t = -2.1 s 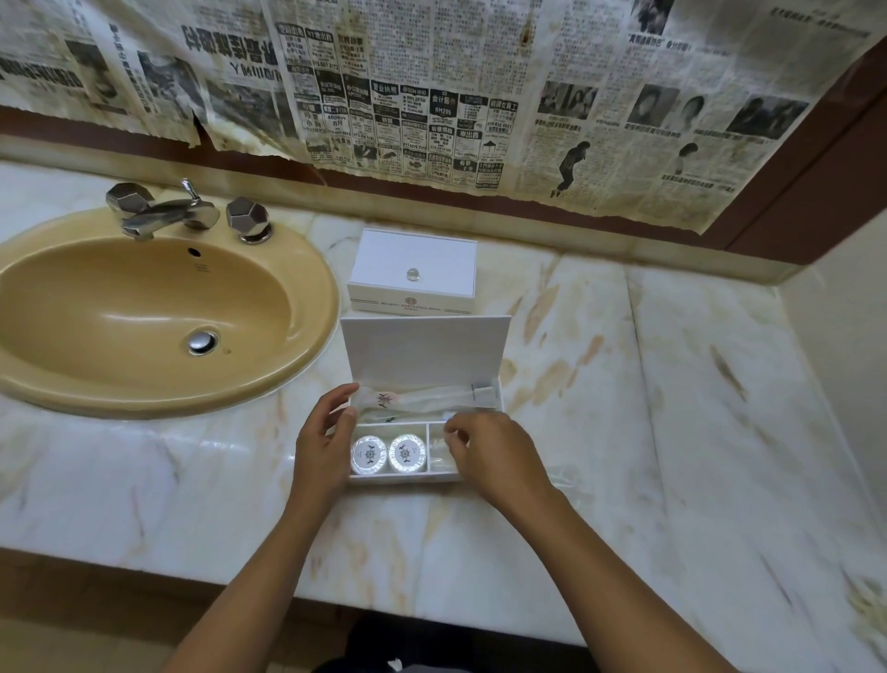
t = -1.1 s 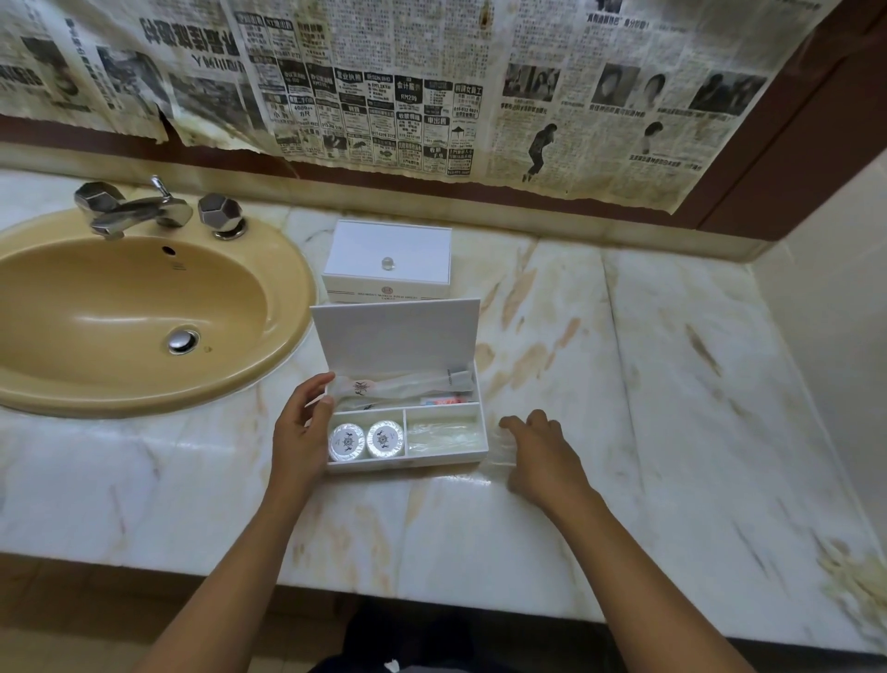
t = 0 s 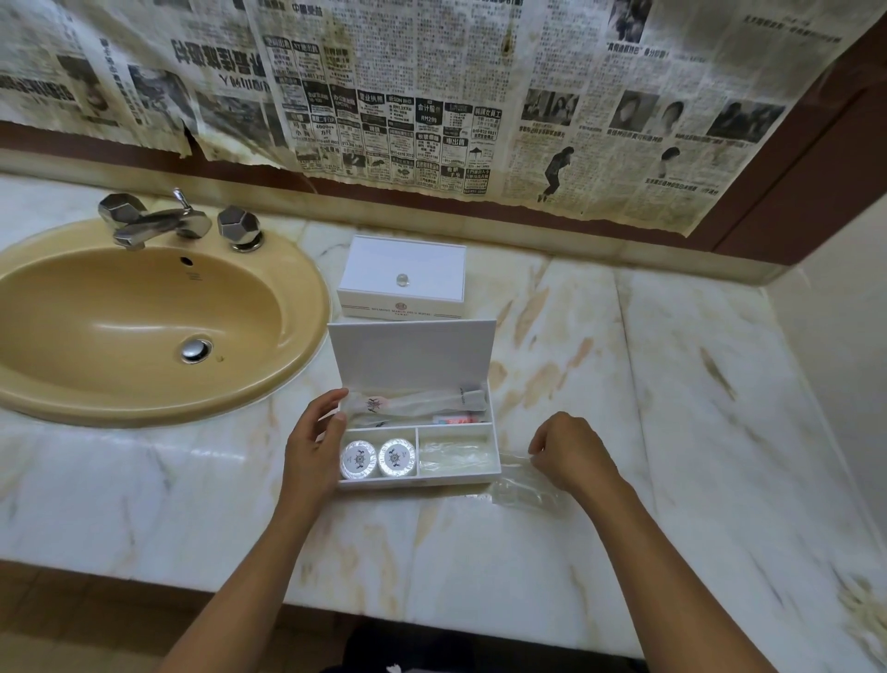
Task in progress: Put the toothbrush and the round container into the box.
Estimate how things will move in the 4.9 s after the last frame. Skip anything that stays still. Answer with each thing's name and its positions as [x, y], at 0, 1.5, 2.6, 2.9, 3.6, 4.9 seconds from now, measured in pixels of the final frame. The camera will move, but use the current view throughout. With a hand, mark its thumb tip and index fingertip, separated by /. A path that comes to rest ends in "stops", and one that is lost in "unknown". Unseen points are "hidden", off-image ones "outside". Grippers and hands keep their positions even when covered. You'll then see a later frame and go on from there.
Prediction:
clear-wrapped floss pick: [521, 459] [443, 447] hidden hidden hidden hidden
clear-wrapped floss pick: hidden hidden [514, 458] [514, 422] [435, 453] hidden
right hand: [548, 453]/[532, 450] [468, 451]/[454, 447] [536, 451]/[518, 452] [522, 406]/[515, 410] [454, 448]/[441, 445] [528, 463]/[512, 459]

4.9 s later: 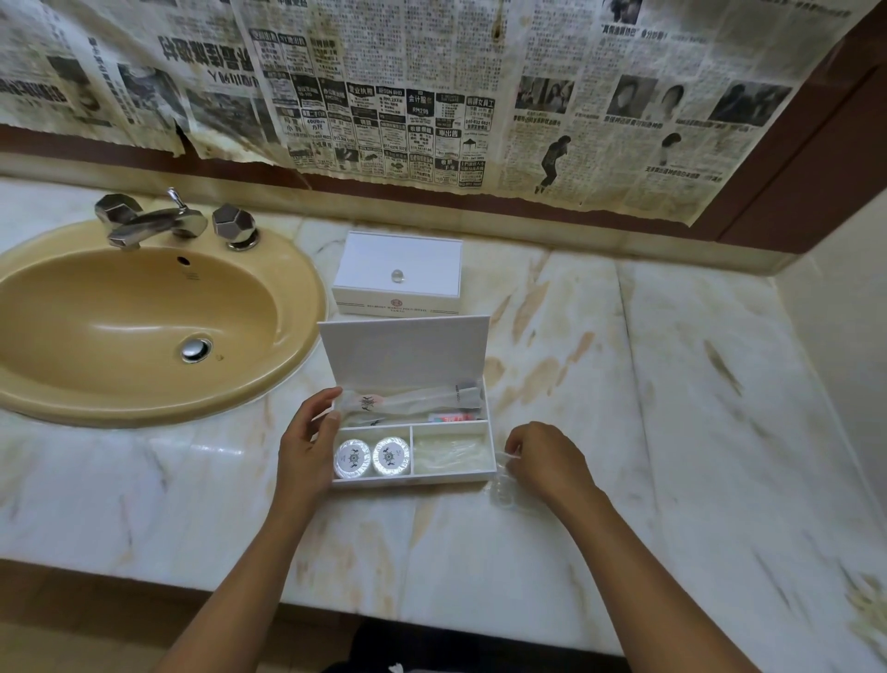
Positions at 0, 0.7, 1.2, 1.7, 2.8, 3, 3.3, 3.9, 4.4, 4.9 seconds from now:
clear-wrapped floss pick: [507, 459] [499, 393] [427, 433] [425, 449] hidden hidden hidden hidden hidden hidden
clear-wrapped floss pick: hidden hidden hidden hidden [505, 477] [504, 472] [509, 459] [456, 405] [427, 447] [426, 449]
right hand: [525, 461]/[509, 456] [508, 390]/[501, 392] [445, 433]/[435, 440] [445, 443]/[434, 455] [523, 464]/[507, 446] [527, 464]/[508, 460] [536, 450]/[518, 449] [468, 396]/[458, 396] [453, 446]/[435, 441] [439, 444]/[434, 460]

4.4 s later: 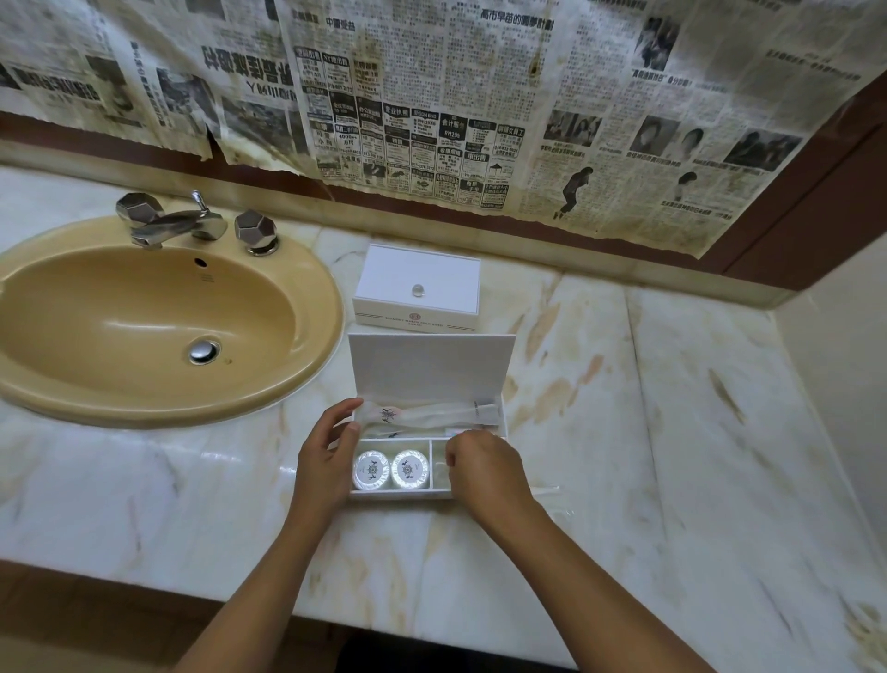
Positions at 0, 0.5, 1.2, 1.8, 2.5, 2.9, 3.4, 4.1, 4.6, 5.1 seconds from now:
clear-wrapped floss pick: hidden hidden [525, 499] [523, 493] [454, 452] [448, 467] [446, 465] hidden hidden hidden
clear-wrapped floss pick: hidden hidden hidden hidden hidden hidden hidden [514, 499] [521, 490] [478, 435]
right hand: [471, 462]/[453, 456] [459, 459]/[452, 475] [540, 465]/[525, 450] [554, 478]/[538, 483] [474, 444]/[462, 450] [468, 456]/[450, 451] [457, 446]/[450, 450] [538, 495]/[521, 472] [551, 478]/[534, 483] [493, 422]/[486, 429]

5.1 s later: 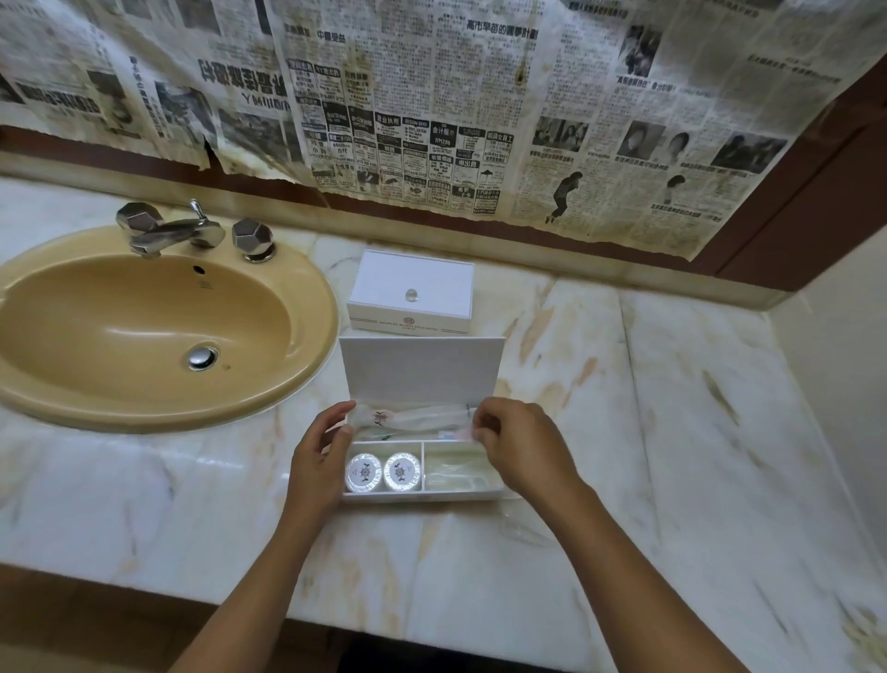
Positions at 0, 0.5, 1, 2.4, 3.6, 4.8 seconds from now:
clear-wrapped floss pick: [468, 437] [440, 470] [439, 469] hidden hidden hidden
clear-wrapped floss pick: [518, 519] hidden hidden [459, 442] [462, 469] hidden
clear-wrapped floss pick: hidden hidden hidden hidden [532, 525] [437, 467]
right hand: [483, 424]/[476, 431] [462, 464]/[451, 475] [454, 450]/[445, 457] [473, 435]/[468, 438] [515, 432]/[505, 440] [462, 462]/[446, 452]

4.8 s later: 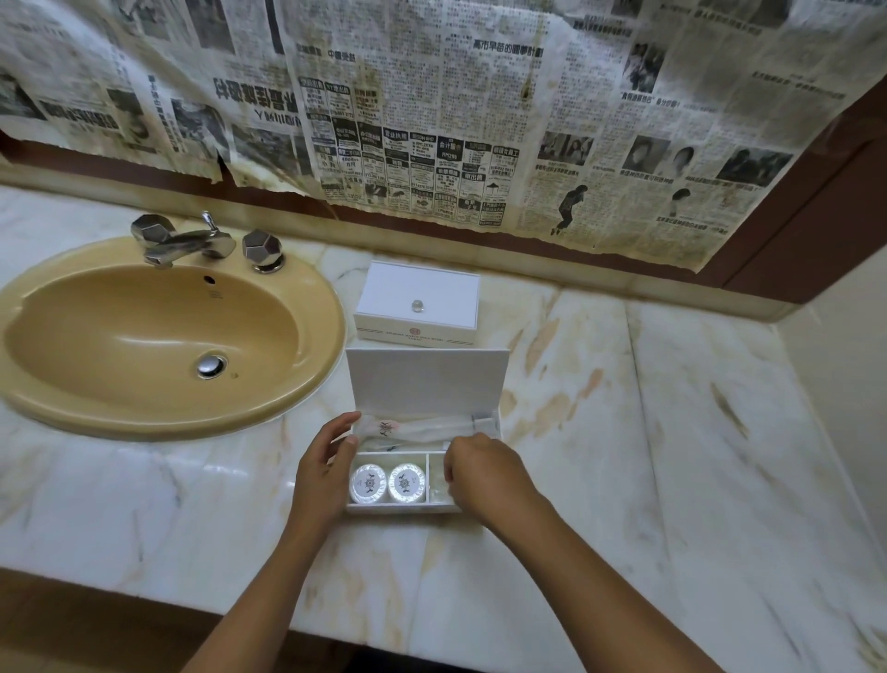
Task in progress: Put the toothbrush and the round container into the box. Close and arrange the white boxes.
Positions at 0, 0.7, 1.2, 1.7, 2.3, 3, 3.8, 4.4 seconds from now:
white hinged amenity box: [425, 445] [425, 446] [425, 446] [425, 448] [419, 464] [428, 460] [552, 371] [557, 335]
left hand: [353, 437]/[361, 416] [353, 438]/[360, 416] [354, 439]/[365, 417] [354, 441]/[358, 416] [324, 426]/[354, 419] [359, 445]/[358, 420] [492, 346]/[495, 328] [504, 310]/[511, 300]
right hand: [467, 474]/[451, 464] [460, 483]/[440, 488] [461, 487]/[463, 505] [413, 379]/[418, 374] [435, 434]/[414, 429] [479, 434]/[510, 403] [602, 364]/[599, 361] [603, 325]/[598, 325]

